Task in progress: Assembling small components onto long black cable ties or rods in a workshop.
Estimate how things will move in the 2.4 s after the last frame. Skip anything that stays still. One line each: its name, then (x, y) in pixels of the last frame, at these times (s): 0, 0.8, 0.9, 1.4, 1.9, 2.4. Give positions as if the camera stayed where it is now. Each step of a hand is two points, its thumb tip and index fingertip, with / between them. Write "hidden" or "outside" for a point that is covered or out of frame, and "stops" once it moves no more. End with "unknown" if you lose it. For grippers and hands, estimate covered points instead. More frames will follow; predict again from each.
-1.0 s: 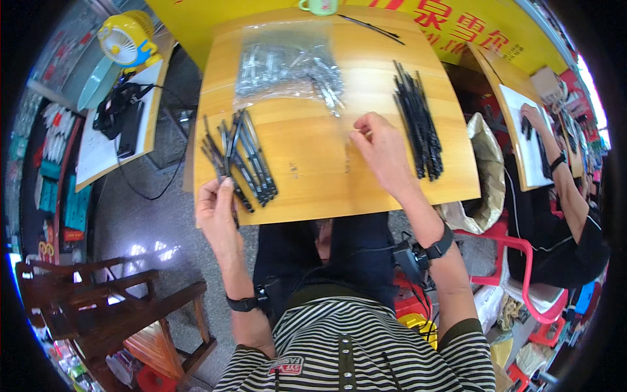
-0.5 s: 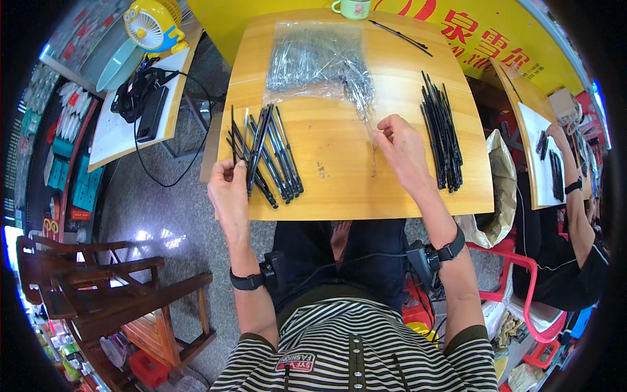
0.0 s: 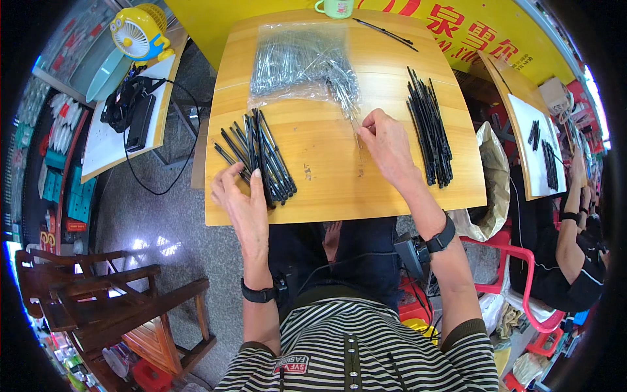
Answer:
bunch of sleeved black rods: (259, 160) (258, 149) (258, 150) (258, 146) (259, 155) (259, 155)
thin clear plastic sleeve: (356, 127) (354, 128) (355, 128) (371, 132) (436, 135) (448, 121)
left hand: (256, 173)/(240, 168) (279, 166)/(245, 143) (282, 164)/(246, 142) (282, 162)/(248, 144) (400, 165)/(399, 156) (428, 153)/(414, 147)
right hand: (364, 130)/(370, 127) (371, 131)/(370, 128) (371, 131)/(370, 129) (381, 142)/(386, 139) (439, 157)/(439, 159) (454, 153)/(454, 153)

